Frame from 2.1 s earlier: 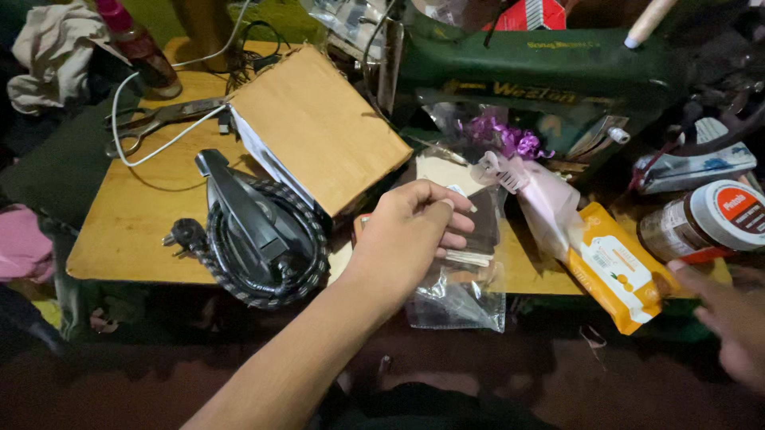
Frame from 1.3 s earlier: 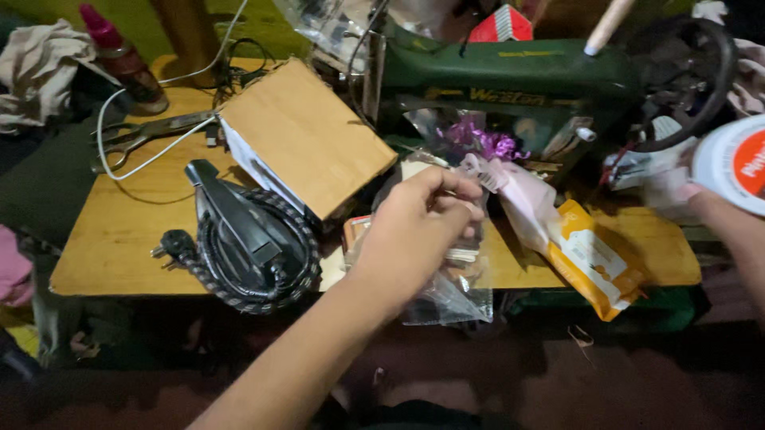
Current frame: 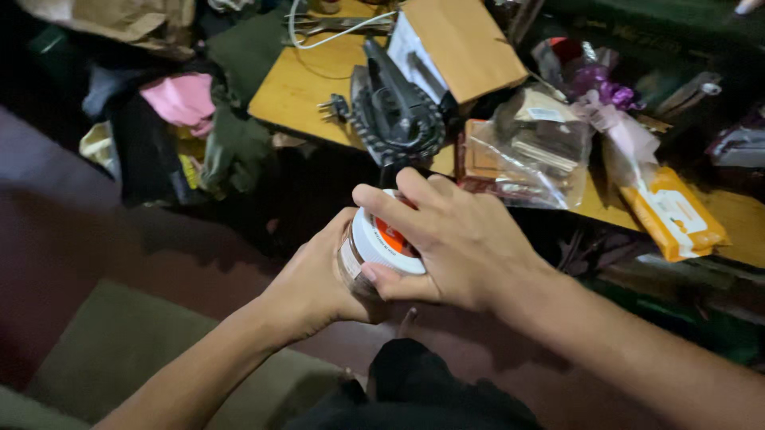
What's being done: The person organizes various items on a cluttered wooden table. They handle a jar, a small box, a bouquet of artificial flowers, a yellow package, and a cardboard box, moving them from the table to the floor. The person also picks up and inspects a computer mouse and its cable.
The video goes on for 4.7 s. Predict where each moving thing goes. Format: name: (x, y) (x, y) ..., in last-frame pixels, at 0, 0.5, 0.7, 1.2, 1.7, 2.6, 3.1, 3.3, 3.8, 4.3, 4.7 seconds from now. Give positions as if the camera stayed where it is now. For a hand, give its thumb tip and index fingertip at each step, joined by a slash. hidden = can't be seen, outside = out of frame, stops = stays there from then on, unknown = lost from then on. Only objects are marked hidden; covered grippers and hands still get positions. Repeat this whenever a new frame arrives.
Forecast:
peanut butter jar with white and orange lid: (382, 242) (229, 331) outside outside outside outside outside outside outside hidden hidden
left hand: (387, 311)/(382, 229) (283, 382)/(233, 308) outside/(176, 396) outside outside outside outside outside outside (532, 428)/(518, 383) (477, 277)/(478, 258)
right hand: (373, 281)/(362, 192) (227, 390)/(228, 270) outside/(154, 386) outside outside outside outside outside outside (642, 336)/(598, 326) (592, 246)/(570, 258)

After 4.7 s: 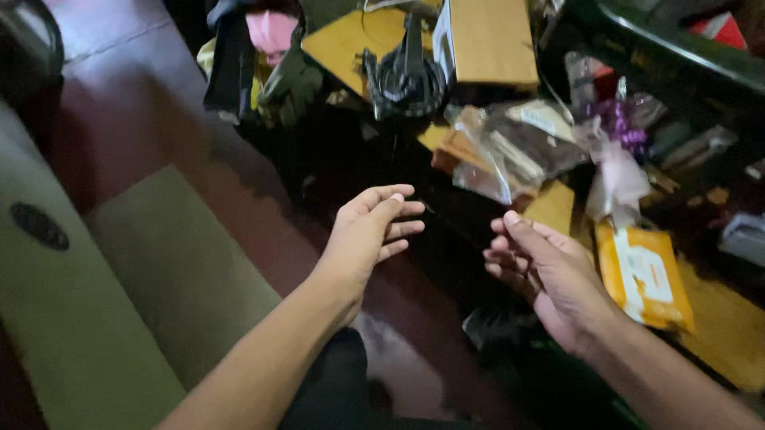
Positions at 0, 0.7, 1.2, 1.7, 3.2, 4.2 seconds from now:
small cardboard box with red fragile tape: (475, 161) (475, 161) (475, 161) (493, 156) (495, 164) (512, 145)
clear plastic packet with brown item and barcode: (526, 143) (526, 143) (544, 131) (566, 118) (574, 74) (574, 74)
left hand: (397, 197)/(413, 191) (449, 69)/(458, 82) (435, 131)/(445, 145) (462, 148)/(445, 163) (422, 172)/(431, 206) (510, 131)/(519, 115)
right hand: (516, 217)/(498, 227) (613, 235)/(583, 248) (501, 200)/(479, 160) (586, 184)/(578, 163) (528, 173)/(545, 120) (521, 195)/(537, 179)

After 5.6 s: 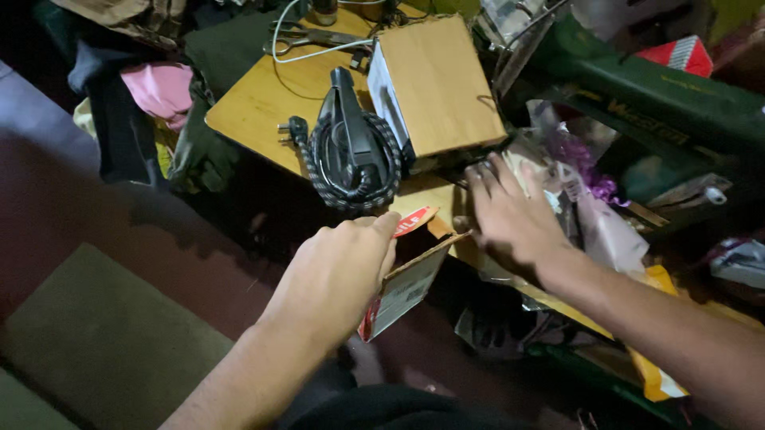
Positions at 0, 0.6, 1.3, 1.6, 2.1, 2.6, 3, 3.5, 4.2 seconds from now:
small cardboard box with red fragile tape: (409, 275) (394, 270) (391, 271) (394, 271) (415, 259) (444, 255) (475, 260) (478, 272) (435, 274)
white and green cosmetic tube: hidden (479, 166) (490, 202) (488, 209) (509, 224) (561, 253) (532, 304) (507, 309) (513, 283)
clear plastic packet with brown item and barcode: (538, 197) (534, 228) (550, 263) (547, 207) stops
left hand: (393, 238)/(385, 238) (375, 239)/(372, 230) (373, 238)/(368, 239) (371, 241)/(370, 225) (390, 249)/(388, 234) (418, 253)/(424, 238) (446, 259)/(434, 258) (437, 258)/(430, 267) (418, 259)/(399, 254)
right hand: (469, 227)/(474, 166) (486, 213)/(486, 185) (494, 183)/(485, 178) (498, 230)/(504, 202) (544, 219)/(526, 227) (591, 284)/(606, 248) (530, 274)/(510, 312) (486, 281)/(499, 300) (514, 292)/(502, 293)

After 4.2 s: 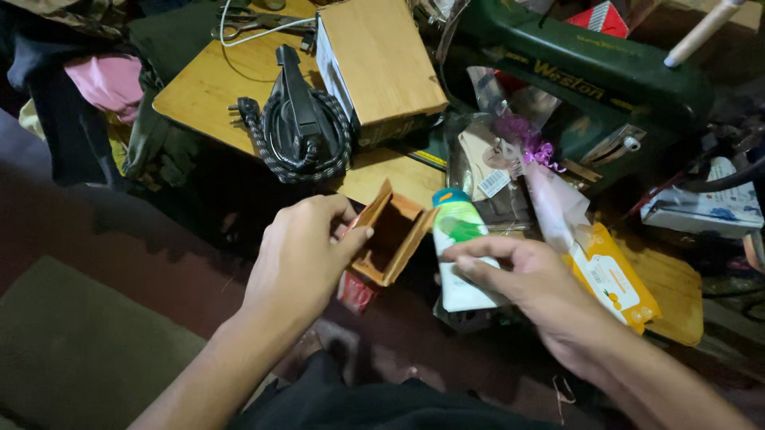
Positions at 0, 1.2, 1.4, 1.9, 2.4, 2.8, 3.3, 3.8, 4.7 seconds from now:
small cardboard box with red fragile tape: (386, 245) (406, 260) (408, 268) (425, 280) (430, 282) (417, 293) (407, 271) (402, 273) (333, 279)
white and green cosmetic tube: (463, 251) (406, 260) (412, 273) hidden hidden hidden hidden hidden hidden
left hand: (368, 230)/(351, 227) (380, 220)/(378, 224) (388, 224)/(387, 226) (407, 237)/(407, 236) (429, 307)/(416, 204) (415, 293)/(393, 214) (424, 272)/(394, 195) (416, 272)/(402, 227) (351, 270)/(320, 220)
right hand: (462, 258)/(454, 261) (479, 264)/(466, 200) (450, 305)/(441, 231) (452, 259)/(448, 240) (474, 242)/(467, 229) (464, 260)/(450, 258) (459, 254)/(444, 241) (446, 268)/(422, 233) (392, 286)/(412, 210)

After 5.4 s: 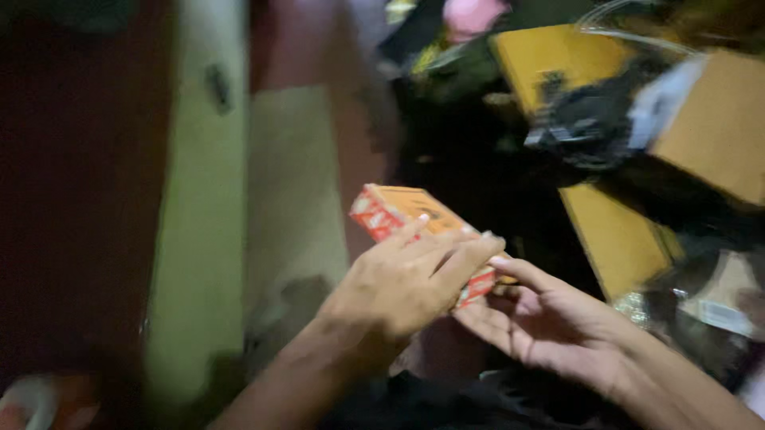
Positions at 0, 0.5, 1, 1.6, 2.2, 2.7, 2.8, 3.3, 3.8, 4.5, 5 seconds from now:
small cardboard box with red fragile tape: (418, 229) (230, 320) (48, 330) (11, 318) (11, 318) (11, 318) hidden hidden hidden hidden hidden
black clothes iron with braided cord: (592, 119) (592, 119) (592, 119) (592, 119) (592, 119) (592, 119) (592, 119) (592, 119) (581, 128) (573, 125) (573, 116)
left hand: (456, 298)/(491, 239) (47, 401)/outside outside outside (138, 292)/(127, 339) (359, 319)/(387, 327) (383, 301)/(411, 305) (488, 192)/(505, 199) (521, 92)/(556, 66) (479, 99)/(490, 111) (472, 125)/(492, 143)
right hand: (499, 261)/(473, 275) (324, 282)/(337, 293) (148, 277)/(176, 277) (224, 270)/(233, 272) (341, 282)/(336, 302) (541, 402)/(531, 377) (564, 414)/(542, 388) (570, 370)/(569, 345) (593, 96)/(613, 100) (605, 109)/(615, 125) (573, 85)/(595, 104)

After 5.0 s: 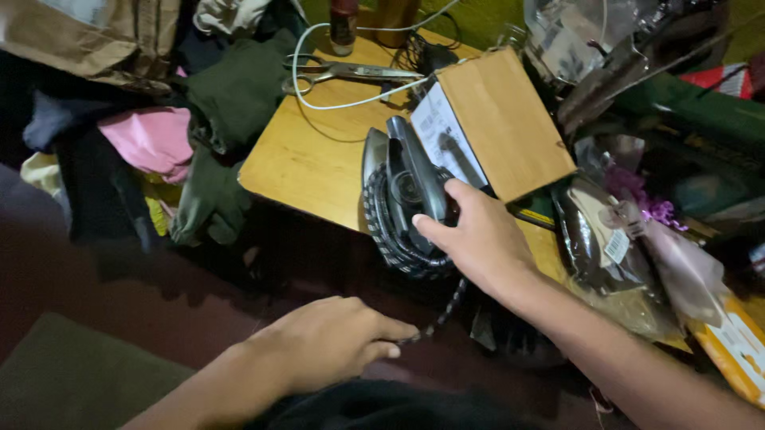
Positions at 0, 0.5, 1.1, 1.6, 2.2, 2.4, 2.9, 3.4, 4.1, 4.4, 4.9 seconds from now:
artificial rose bouquet in pink wrap with purple ribbon: (679, 260) (679, 260) (679, 260) (679, 260) (679, 260) (679, 260) (679, 260) (699, 290) (631, 326) (576, 328) (576, 333)
yellow wet wipes pack: (735, 346) (735, 346) (735, 346) (735, 346) (742, 333) (738, 323) outside outside stops
black clothes iron with braided cord: (412, 201) (413, 198) (418, 198) (404, 174) stops
left hand: (394, 353)/(415, 331) (319, 235)/(323, 224) (357, 186)/(311, 170) (346, 181)/(328, 178) (638, 286)/(636, 284) (675, 295)/(667, 291) (634, 292)/(621, 289) (595, 286)/(587, 281) (550, 308)/(591, 272) (545, 296)/(553, 270) (540, 353)/(557, 285)
right hand: (417, 220)/(438, 208) (418, 224)/(433, 214) (439, 242)/(454, 223) (473, 246)/(481, 215) (751, 382)/(726, 390) (757, 370)/(731, 369) outside/(758, 327) (739, 313)/(722, 308) (682, 324)/(666, 330) (592, 271)/(574, 250) (563, 300)/(566, 279)

